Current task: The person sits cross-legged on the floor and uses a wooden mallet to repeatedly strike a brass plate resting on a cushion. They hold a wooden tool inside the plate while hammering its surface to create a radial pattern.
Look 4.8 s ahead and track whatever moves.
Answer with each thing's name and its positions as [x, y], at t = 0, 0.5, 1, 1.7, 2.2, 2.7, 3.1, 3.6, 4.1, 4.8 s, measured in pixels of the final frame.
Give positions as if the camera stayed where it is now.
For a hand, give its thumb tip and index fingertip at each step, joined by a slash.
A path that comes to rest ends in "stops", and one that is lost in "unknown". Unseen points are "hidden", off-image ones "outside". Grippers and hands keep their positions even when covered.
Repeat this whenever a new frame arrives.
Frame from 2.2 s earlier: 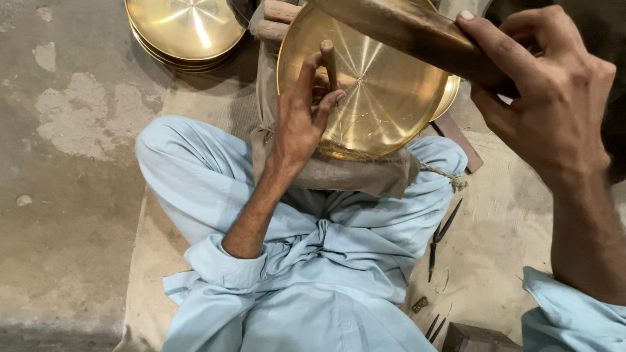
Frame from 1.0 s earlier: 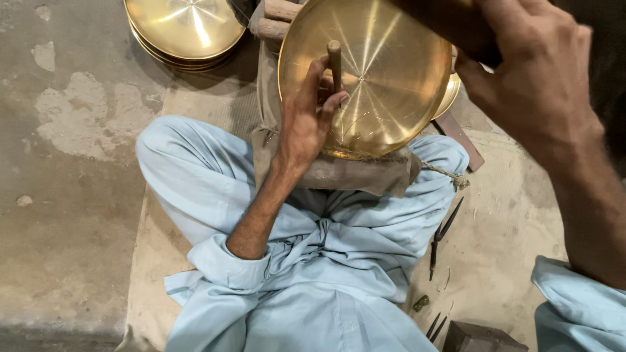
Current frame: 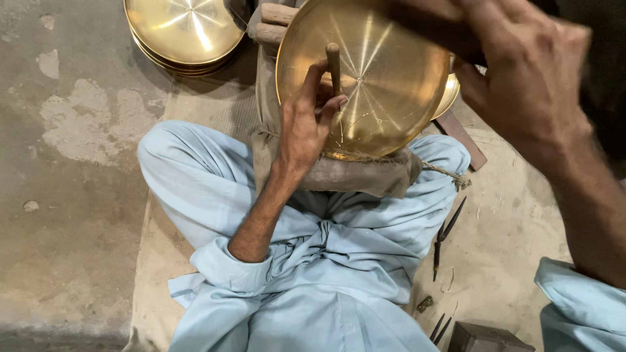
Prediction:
flat wooden mallet stick: [445, 22] [437, 27] [436, 32] [458, 47] [463, 41] [465, 41] [441, 43] [436, 57] [431, 57] [467, 47]
slim engraving chisel: [335, 77] [335, 77] [336, 80] [339, 84] [342, 82] [343, 82] [343, 85] [345, 92] stops
left hand: [345, 94]/[333, 63] [340, 97]/[328, 59] [341, 101]/[331, 64] [342, 103]/[337, 66] [339, 105]/[335, 64] [340, 107]/[336, 67] [340, 109]/[337, 71] [340, 113]/[341, 74] [337, 114]/[336, 74] [336, 117]/[336, 77]
right hand: [458, 46]/outside [454, 49]/outside [462, 52]/[459, 3] [482, 67]/[476, 24] [478, 70]/[465, 22] [482, 77]/[470, 29] [477, 68]/[471, 19] [472, 72]/[464, 35] [465, 76]/[459, 43] [470, 85]/[455, 44]

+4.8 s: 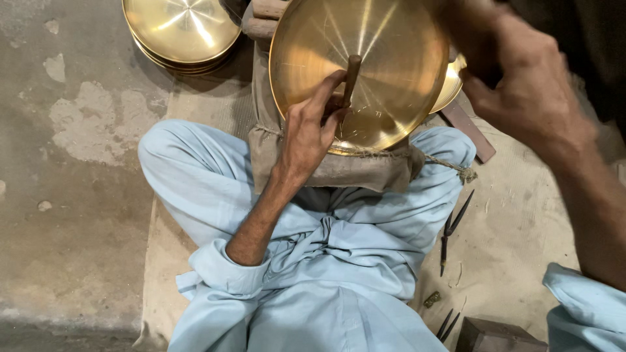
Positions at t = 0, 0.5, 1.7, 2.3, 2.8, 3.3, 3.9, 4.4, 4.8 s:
flat wooden mallet stick: [474, 34] [479, 24] [481, 97] [465, 98] [504, 98] [520, 89] [487, 99] [528, 87] [462, 83]
slim engraving chisel: [348, 86] [347, 87] [384, 83] [391, 89] [395, 87] [390, 85] [388, 86] [385, 86] [383, 88]
left hand: [340, 111]/[340, 70] [338, 113]/[339, 69] [369, 95]/[396, 63] [373, 98]/[405, 75] [376, 97]/[407, 69] [370, 99]/[398, 67] [368, 98]/[396, 69] [363, 100]/[390, 66] [364, 102]/[387, 70]
right hand: [477, 74]/[461, 32] [476, 71]/[479, 20] [441, 150]/[460, 132] [453, 142]/[476, 127] [453, 148]/[479, 127] [461, 141]/[483, 129] [457, 147]/[477, 125] [463, 136]/[487, 124] [459, 140]/[484, 124]

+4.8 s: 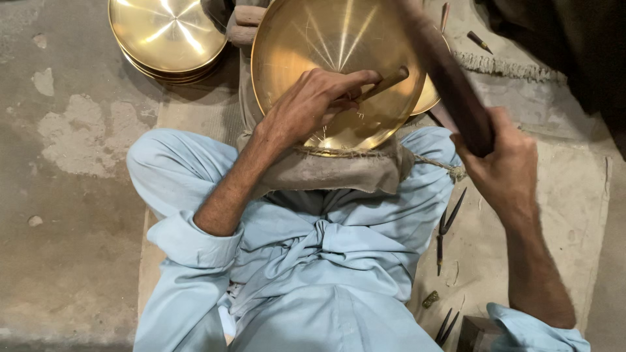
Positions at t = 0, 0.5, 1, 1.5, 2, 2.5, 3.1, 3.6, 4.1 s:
flat wooden mallet stick: [450, 83] [436, 84] [510, 76] [505, 66] [507, 66] [489, 79] [462, 82] [449, 94] [448, 98]
left hand: [355, 106]/[376, 73] [351, 107]/[374, 77] [353, 109]/[374, 71] [351, 110]/[374, 75] [351, 110]/[375, 75] [349, 113]/[371, 75] [345, 114]/[369, 76] [351, 116]/[367, 80] [353, 115]/[371, 81]
right hand: [451, 139]/[474, 122] [443, 141]/[465, 119] [465, 131]/[492, 103] [477, 130]/[496, 80] [473, 127]/[504, 75] [473, 128]/[501, 77] [472, 124]/[501, 84] [477, 132]/[484, 87] [477, 129]/[487, 91]

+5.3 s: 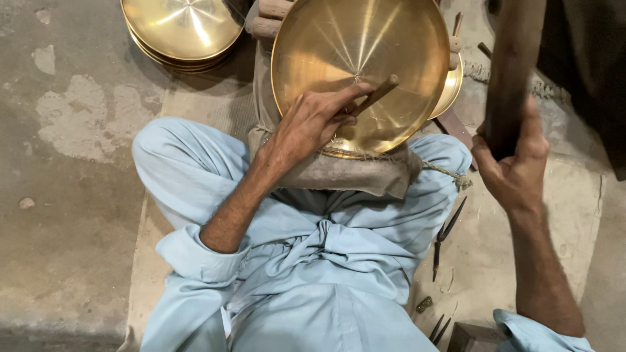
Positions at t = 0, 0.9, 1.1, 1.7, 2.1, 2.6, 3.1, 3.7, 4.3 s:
flat wooden mallet stick: [512, 73] [491, 68] [464, 85] [458, 95] [463, 93] [451, 110] [479, 142] [512, 94] [468, 112]
slim engraving chisel: [368, 102] [351, 92] [352, 91] [355, 98] [355, 101] [346, 95] [375, 80] [380, 86] [386, 90]
left hand: [350, 123]/[368, 83] [345, 115]/[352, 77] [340, 115]/[351, 76] [346, 124]/[356, 79] [339, 122]/[354, 82] [338, 108]/[350, 73] [364, 101]/[383, 54] [368, 100]/[397, 60] [366, 105]/[395, 74]
right hand: [484, 142]/[499, 92] [498, 117]/[516, 66] [497, 115]/[495, 66] [489, 137]/[485, 89] [480, 128]/[487, 79] [473, 150]/[480, 107] [424, 175]/[439, 156] [485, 143]/[517, 107] [477, 150]/[498, 105]

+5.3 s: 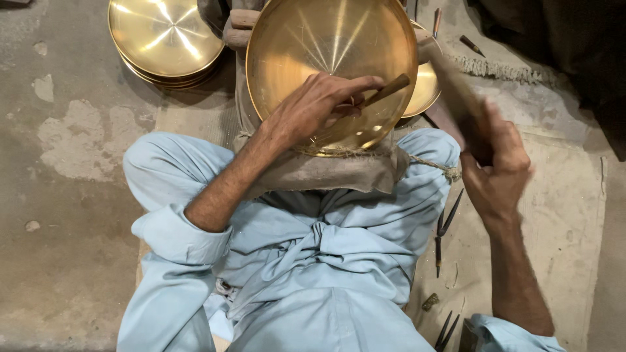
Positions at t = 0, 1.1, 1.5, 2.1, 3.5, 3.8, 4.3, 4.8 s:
flat wooden mallet stick: [463, 110] [447, 131] [481, 129] [446, 133] [467, 139] [446, 133] [508, 151] [491, 133]
slim engraving chisel: [374, 98] [376, 108] [375, 110] [373, 114] [368, 116] [368, 116] [358, 83] [367, 84]
left hand: [351, 115]/[383, 81] [360, 112]/[385, 92] [356, 112]/[384, 93] [353, 122]/[378, 101] [346, 130]/[372, 101] [348, 124]/[371, 100] [350, 108]/[355, 63] [357, 107]/[370, 64]
right hand: [468, 146]/[492, 103] [460, 153]/[482, 115] [454, 155]/[483, 120] [459, 162]/[475, 125] [456, 162]/[474, 123] [461, 162]/[472, 125] [441, 173]/[461, 158] [436, 170]/[456, 156]

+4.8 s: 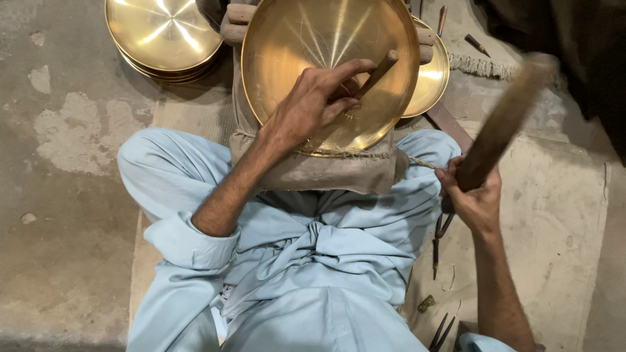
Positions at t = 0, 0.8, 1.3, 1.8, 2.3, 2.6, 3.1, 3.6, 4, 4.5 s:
flat wooden mallet stick: [494, 135] [456, 76] [458, 54] [488, 63] [499, 69] [463, 82] [476, 94] [474, 100] [515, 58] [523, 43]
slim engraving chisel: [370, 82] [344, 78] [348, 81] [365, 83] [375, 88] [367, 84] stops
left hand: [359, 105]/[373, 62] [350, 100]/[339, 55] [355, 105]/[346, 65] [353, 102]/[365, 65] [361, 109]/[377, 70] [357, 106]/[365, 65] stops
right hand: [437, 170]/[457, 156] [472, 120]/[484, 67] [503, 84]/[484, 24] [503, 112]/[509, 49] [498, 119]/[501, 69] [501, 112]/[498, 59] [504, 127]/[500, 74] [497, 132]/[496, 87] [511, 108]/[526, 51] [510, 91]/[520, 35]

